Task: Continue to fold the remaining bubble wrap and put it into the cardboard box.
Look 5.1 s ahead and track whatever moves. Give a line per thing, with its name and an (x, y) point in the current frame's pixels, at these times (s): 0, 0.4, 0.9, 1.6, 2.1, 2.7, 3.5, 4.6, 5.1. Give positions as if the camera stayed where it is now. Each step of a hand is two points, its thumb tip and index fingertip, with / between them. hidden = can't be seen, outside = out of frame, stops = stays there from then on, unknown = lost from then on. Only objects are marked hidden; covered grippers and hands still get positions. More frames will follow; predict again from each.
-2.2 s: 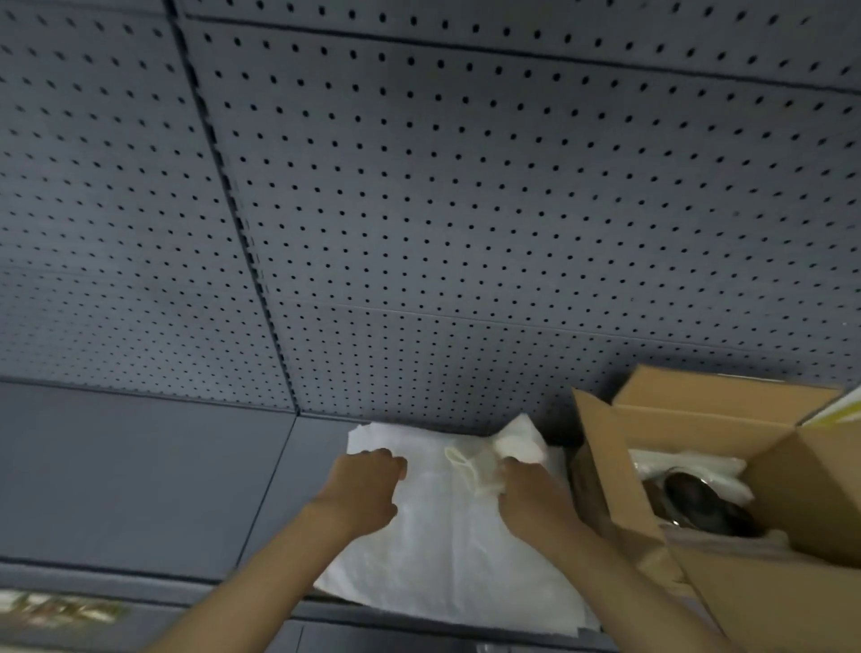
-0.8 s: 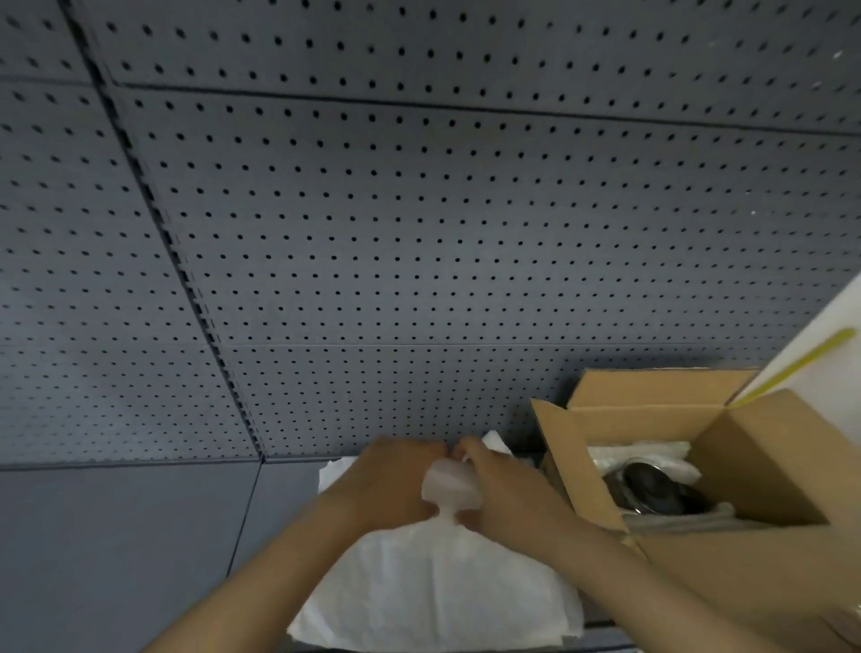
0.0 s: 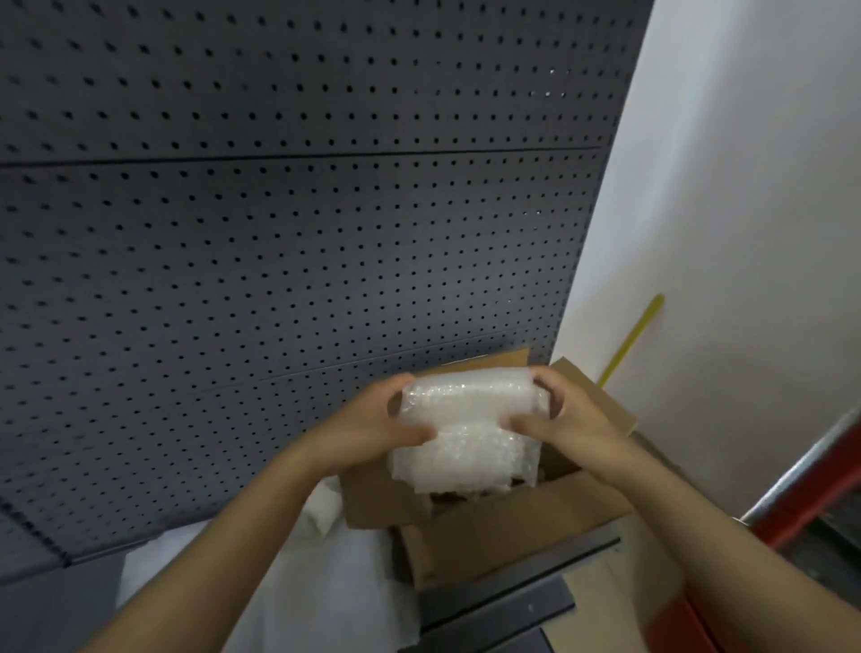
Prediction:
small folded bubble wrap piece: (470, 429) (567, 407) (533, 434) (511, 451) (503, 457) (491, 465) (504, 461) hidden (513, 451)
left hand: (440, 430)/(443, 392) (461, 444)/(455, 414) (465, 449)/(463, 442) (498, 472)/(496, 445) (495, 487)/(487, 441) (490, 487)/(477, 439) (496, 484)/(478, 441) (175, 524)/(183, 491) (107, 590)/(127, 550)
right hand: (497, 422)/(504, 383) (581, 385)/(577, 356) (532, 403)/(517, 395) (512, 452)/(503, 432) (515, 460)/(511, 458) (501, 461)/(487, 447) (515, 430)/(509, 437) (306, 469)/(314, 450) (257, 524)/(261, 520)

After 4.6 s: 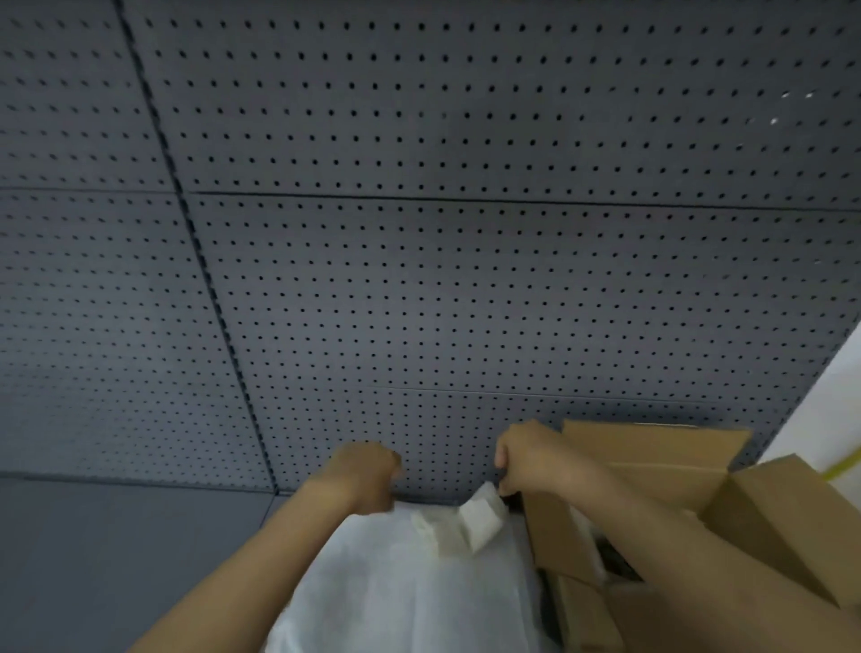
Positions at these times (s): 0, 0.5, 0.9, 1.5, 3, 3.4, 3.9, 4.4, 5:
crumpled cream-white wrap piece: (463, 525) (463, 525) (446, 521) (442, 517) (393, 511) (552, 507) (795, 555) (750, 537) (731, 532)
left hand: (391, 498)/(394, 471) (323, 530)/(335, 502) (327, 534)/(343, 516) (335, 532)/(350, 513) (395, 506)/(390, 487) (547, 483)/(548, 464) (659, 544)/(652, 543) (692, 546)/(690, 547) (713, 565)/(699, 554)
right hand: (501, 489)/(506, 472) (434, 521)/(436, 519) (462, 507)/(470, 487) (454, 503)/(469, 494) (391, 529)/(402, 473) (566, 501)/(569, 473) (830, 550)/(813, 518) (770, 516)/(746, 493) (755, 512)/(739, 498)

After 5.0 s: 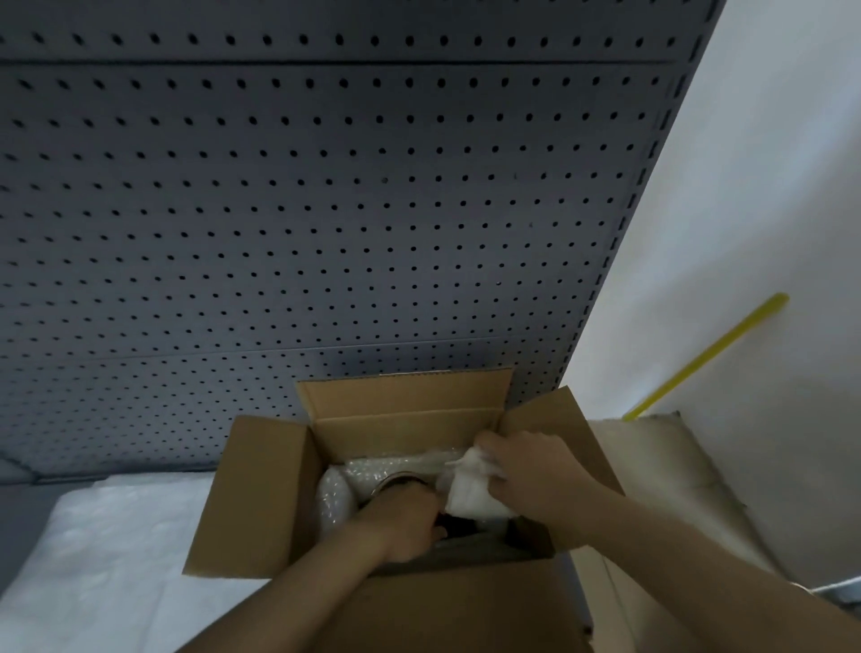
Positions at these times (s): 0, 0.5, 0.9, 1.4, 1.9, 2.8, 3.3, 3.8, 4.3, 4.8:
crumpled cream-white wrap piece: (472, 486) (475, 488) (485, 522) (474, 522) (465, 522) (463, 536) (466, 538) (455, 538) (463, 543) (455, 545)
left hand: (448, 524)/(450, 507) (486, 547)/(470, 539) (490, 551)/(480, 536) (478, 569)/(465, 566) (450, 552)/(449, 588) (462, 565)/(457, 570) (406, 552)/(419, 480) (406, 551)/(412, 475) stops
right hand: (489, 466)/(483, 450) (489, 472)/(488, 457) (487, 502)/(485, 488) unknown

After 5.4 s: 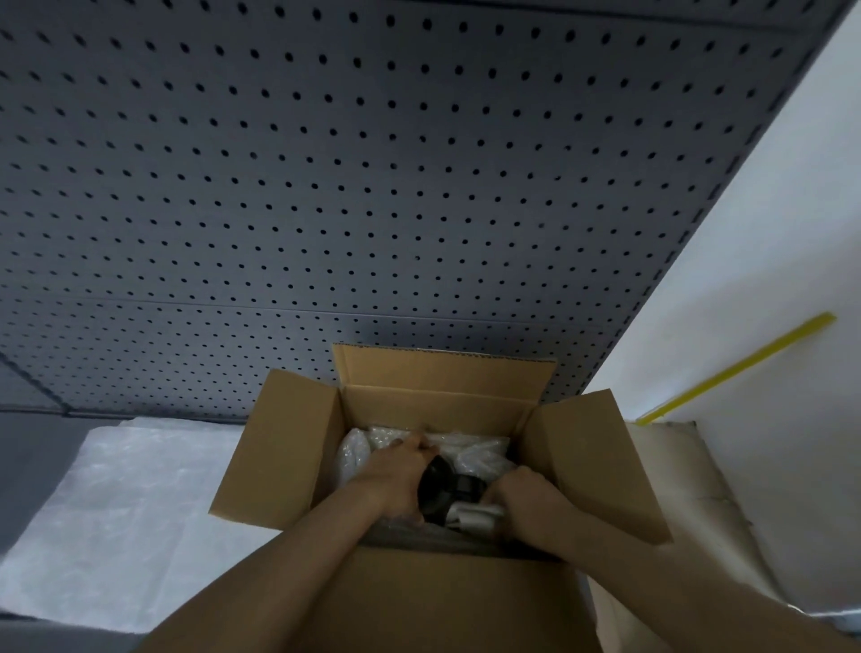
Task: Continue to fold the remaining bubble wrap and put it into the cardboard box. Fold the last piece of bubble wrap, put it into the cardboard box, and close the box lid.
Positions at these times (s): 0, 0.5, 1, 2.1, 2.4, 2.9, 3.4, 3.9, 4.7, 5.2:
large white bubble wrap sheet: (148, 522) (148, 522) (148, 522) (148, 522) (148, 522) (174, 526) (198, 524) (204, 525) (67, 515) (120, 525)
left hand: (422, 516)/(441, 444) (404, 485)/(410, 439) (353, 468)/(353, 449) outside outside/(16, 499) (32, 516)/(50, 495) (78, 495)/(66, 470) (76, 497)/(78, 486) outside (96, 473)/(106, 462)
right hand: (487, 513)/(482, 507) (492, 501)/(486, 458) (445, 502)/(448, 474) (41, 579)/(79, 517) (90, 578)/(127, 527) (193, 562)/(216, 535) (204, 545)/(230, 519) (208, 549)/(230, 530) (169, 551)/(191, 529) (222, 508)/(231, 505)

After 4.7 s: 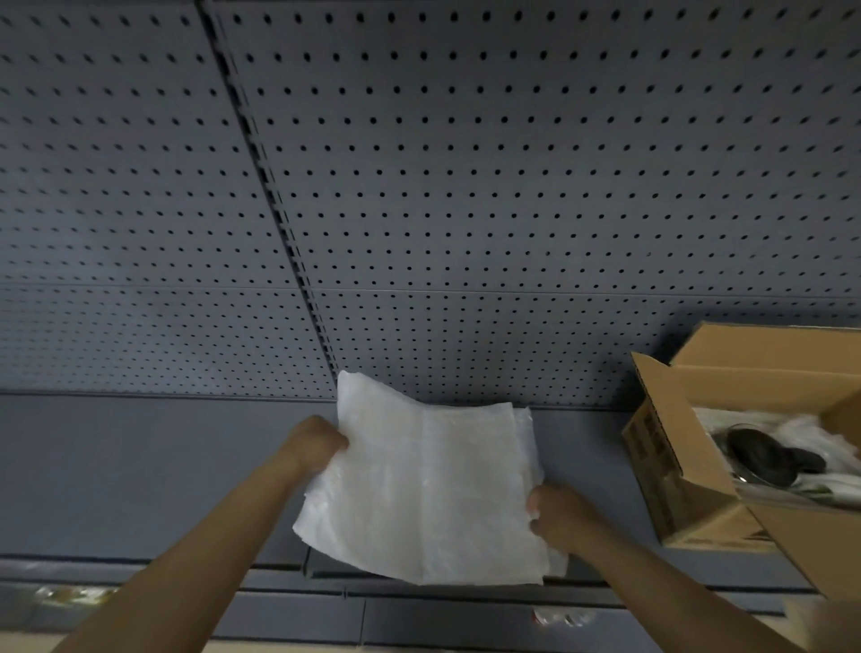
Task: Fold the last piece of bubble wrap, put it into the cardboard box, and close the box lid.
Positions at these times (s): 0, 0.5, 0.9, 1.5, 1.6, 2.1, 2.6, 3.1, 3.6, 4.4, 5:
large white bubble wrap sheet: (424, 487) (493, 494) (496, 498) (487, 502) (472, 505) (453, 492) (453, 494) (443, 494) (419, 432) (637, 390) outside
left hand: (338, 450)/(328, 450) (494, 446)/(499, 436) (478, 503)/(480, 475) (467, 489)/(474, 465) (461, 485)/(468, 461) (395, 476)/(384, 451) (379, 496)/(382, 490) (365, 488)/(373, 485) (327, 419)/(340, 415) (529, 352)/(528, 350) (794, 391)/(790, 390)
right hand: (532, 518)/(528, 501) (583, 479)/(572, 478) (527, 496)/(520, 475) (501, 535)/(499, 498) (465, 556)/(472, 514) (521, 481)/(525, 468) (526, 500)/(526, 495) (526, 493)/(520, 495) (519, 428)/(519, 437) (811, 397)/(807, 402) outside

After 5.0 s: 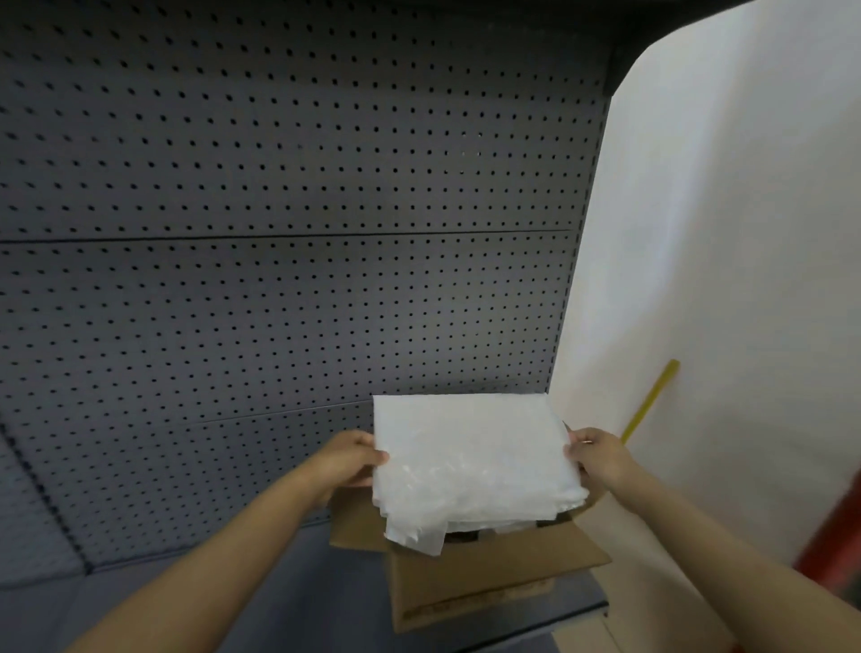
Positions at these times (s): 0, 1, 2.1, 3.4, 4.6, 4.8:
large white bubble wrap sheet: (474, 464) (495, 466) (476, 473) (514, 479) stops
brown cardboard box: (478, 552) (478, 552) (478, 552) (461, 503) (474, 509) (473, 508)
left hand: (384, 454)/(385, 453) (385, 512)/(385, 500) (415, 545)/(427, 474) (385, 477)/(358, 446) (465, 616)/(455, 520) (465, 584)/(451, 509)
right hand: (572, 450)/(567, 453) (543, 470)/(535, 463) (517, 514)/(481, 475) (525, 479)/(522, 494) (523, 502)/(516, 489) (525, 482)/(520, 484)

